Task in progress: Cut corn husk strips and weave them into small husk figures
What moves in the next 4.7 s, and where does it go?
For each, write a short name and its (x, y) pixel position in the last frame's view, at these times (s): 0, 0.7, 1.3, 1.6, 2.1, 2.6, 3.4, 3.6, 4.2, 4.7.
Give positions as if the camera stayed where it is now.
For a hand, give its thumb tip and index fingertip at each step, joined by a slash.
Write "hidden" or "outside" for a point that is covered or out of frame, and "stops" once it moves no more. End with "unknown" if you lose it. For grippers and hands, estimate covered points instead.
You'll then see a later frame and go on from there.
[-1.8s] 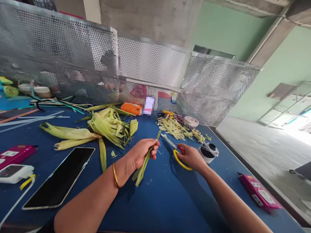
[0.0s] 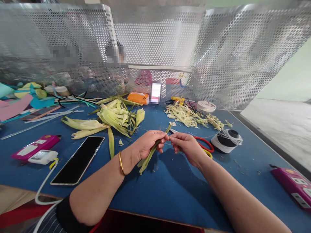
bundle of green corn husk strips: (154, 150) (156, 142) (166, 146) (155, 136) (150, 143) (159, 137) (157, 140) (157, 141) (162, 138) (158, 143)
left hand: (170, 135)/(169, 140) (168, 136)/(172, 142) (173, 144)/(173, 151) (165, 131)/(167, 136) (167, 140)/(166, 144) (168, 134)/(170, 139) (166, 134)/(169, 140) (165, 135)/(169, 141) (170, 137)/(172, 143) (168, 136)/(168, 142)
right hand: (169, 137)/(169, 140) (175, 133)/(175, 137) (174, 137)/(177, 141) (172, 136)/(174, 142) (174, 139)/(171, 148) (171, 138)/(173, 141) (170, 139)/(168, 145) (171, 139)/(167, 145) (173, 136)/(175, 140) (172, 138)/(170, 145)

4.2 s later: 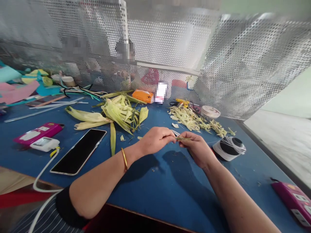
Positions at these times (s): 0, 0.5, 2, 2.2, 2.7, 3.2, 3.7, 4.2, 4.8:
bundle of green corn husk strips: (165, 138) (160, 142) (157, 167) (156, 165) (153, 173) (153, 175) (153, 175) (154, 172) (152, 172)
left hand: (173, 138)/(174, 144) (171, 136)/(170, 143) (171, 137)/(165, 142) (171, 134)/(168, 140) (170, 146)/(167, 149) (168, 152)/(168, 151) (171, 151)/(169, 150) (171, 150)/(169, 149) (170, 151)/(167, 151)
right hand: (177, 137)/(177, 142) (175, 139)/(173, 146) (171, 143)/(174, 148) (173, 141)/(174, 146) (167, 148)/(169, 153) (169, 145)/(169, 150) (170, 153)/(169, 152) (171, 148)/(172, 149) (170, 146)/(168, 145)

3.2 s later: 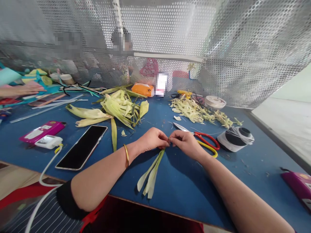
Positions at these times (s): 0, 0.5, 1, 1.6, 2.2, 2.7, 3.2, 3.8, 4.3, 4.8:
bundle of green corn husk strips: (155, 168) (155, 168) (155, 165) (154, 166) (155, 164) (156, 163) (156, 161) (158, 160) (156, 159) (153, 156)
left hand: (170, 145)/(170, 144) (173, 144)/(170, 143) (173, 143)/(171, 142) (172, 144)/(169, 144) (171, 141)/(169, 141) (170, 137)/(167, 138) (170, 137)/(168, 137) (171, 138)/(168, 137) (170, 138)/(169, 138) (169, 137)/(167, 140)
right hand: (170, 138)/(171, 143) (172, 146)/(171, 145) (173, 141)/(173, 142) (172, 139)/(170, 138) (171, 141)/(171, 143) (173, 139)/(171, 142) (169, 140)/(170, 144) (175, 135)/(171, 131) (170, 141)/(169, 141) (169, 138)/(170, 140)

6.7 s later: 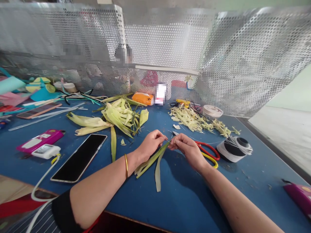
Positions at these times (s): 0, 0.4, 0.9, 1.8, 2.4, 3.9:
bundle of green corn husk strips: (155, 159) (158, 167) (157, 166) (157, 171) (157, 170) (156, 165)
left hand: (166, 138)/(165, 140) (168, 140)/(167, 142) (166, 142)/(166, 145) (170, 145)/(168, 146) (167, 145)/(167, 142) (173, 148)/(171, 144)

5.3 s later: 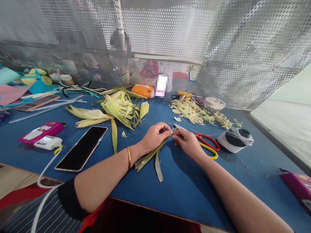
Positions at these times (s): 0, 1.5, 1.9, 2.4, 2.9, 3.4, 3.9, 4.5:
bundle of green corn husk strips: (155, 150) (165, 167) (165, 166) (168, 166) stops
left hand: (171, 132)/(170, 134) (173, 141)/(171, 140) (171, 138)/(170, 138) (171, 137)/(169, 136) (170, 140)/(171, 139) (171, 139)/(169, 136) (169, 138)/(169, 136) (171, 137)/(169, 138)
right hand: (173, 136)/(174, 139) (170, 135)/(171, 138) (171, 134)/(173, 137) (172, 136)/(173, 139) (170, 134)/(166, 130) (170, 139)/(170, 140) stops

